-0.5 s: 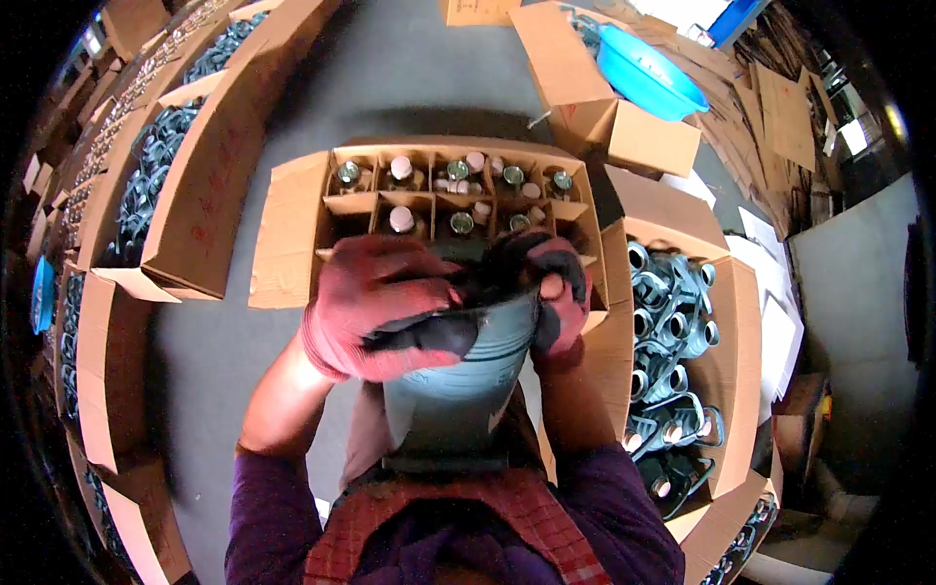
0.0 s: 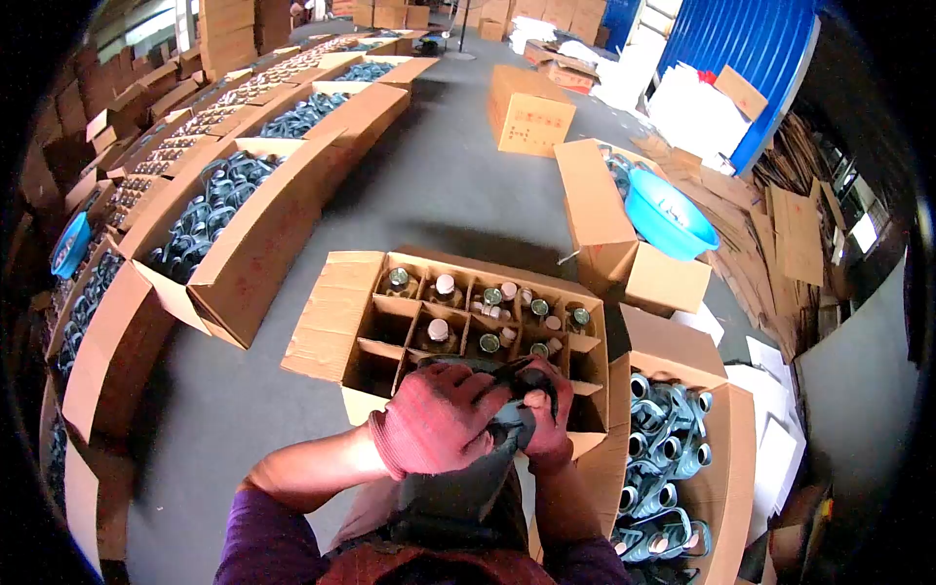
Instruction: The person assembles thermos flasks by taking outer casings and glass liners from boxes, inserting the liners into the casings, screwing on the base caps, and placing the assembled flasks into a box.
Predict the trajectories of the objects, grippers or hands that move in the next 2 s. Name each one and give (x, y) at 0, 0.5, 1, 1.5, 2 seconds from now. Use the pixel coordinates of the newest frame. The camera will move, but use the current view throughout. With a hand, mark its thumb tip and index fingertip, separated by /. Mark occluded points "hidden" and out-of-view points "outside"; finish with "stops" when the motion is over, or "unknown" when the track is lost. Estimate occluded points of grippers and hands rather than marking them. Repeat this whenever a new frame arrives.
teal thermos casing: (465, 477) (451, 467) (448, 444) (458, 447) (477, 493)
black base cap: (506, 388) (501, 386) (463, 372) (478, 381) (508, 450)
left hand: (486, 441)/(504, 390) (491, 422)/(487, 387) (408, 366)/(432, 357) (419, 354)/(445, 349) (511, 411)/(532, 419)
right hand: (521, 394)/(527, 370) (542, 350)/(504, 328) (557, 376)/(512, 348) (552, 415)/(513, 378) (532, 460)/(515, 419)

